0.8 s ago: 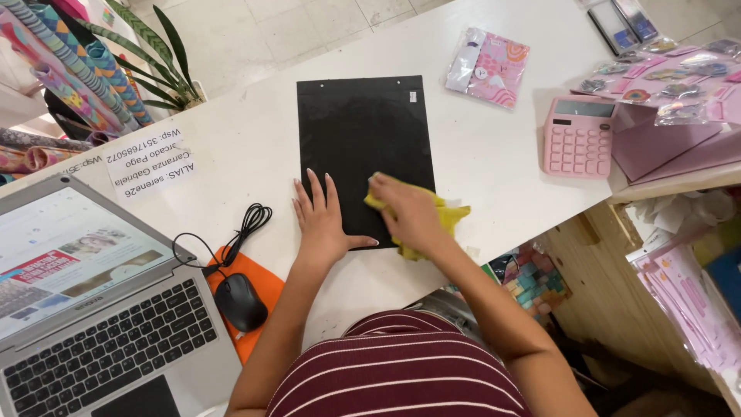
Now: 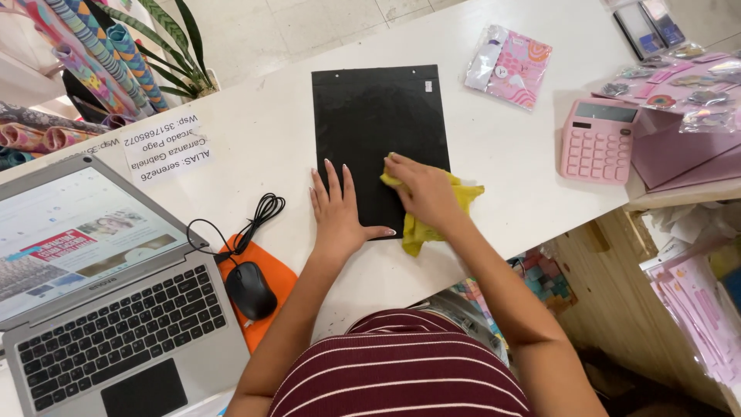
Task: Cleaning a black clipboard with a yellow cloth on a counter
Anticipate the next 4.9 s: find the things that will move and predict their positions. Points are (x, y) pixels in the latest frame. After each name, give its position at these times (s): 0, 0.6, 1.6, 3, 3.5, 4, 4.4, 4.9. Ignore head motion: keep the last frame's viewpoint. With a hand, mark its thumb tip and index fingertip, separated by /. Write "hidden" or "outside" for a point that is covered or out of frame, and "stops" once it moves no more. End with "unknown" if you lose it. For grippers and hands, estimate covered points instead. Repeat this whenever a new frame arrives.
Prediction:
black clipboard: (381, 152) (388, 159) (428, 168) (427, 166) (429, 170) (436, 173) stops
yellow cloth: (438, 208) (442, 212) (464, 200) (441, 216) (448, 205) (454, 210) (450, 224) (446, 228)
left hand: (392, 236)/(344, 168) (408, 240)/(364, 180) (380, 217)/(378, 179) (381, 209)/(372, 171) (391, 222)/(375, 186) (393, 224)/(374, 181) (393, 234)/(374, 176) (388, 235)/(374, 164)
right hand: (395, 184)/(385, 169) (401, 199)/(390, 181) (422, 185)/(412, 176) (401, 206)/(392, 194) (414, 181)/(403, 171) (419, 190)/(406, 184) (411, 225)/(395, 217) (404, 235)/(391, 231)

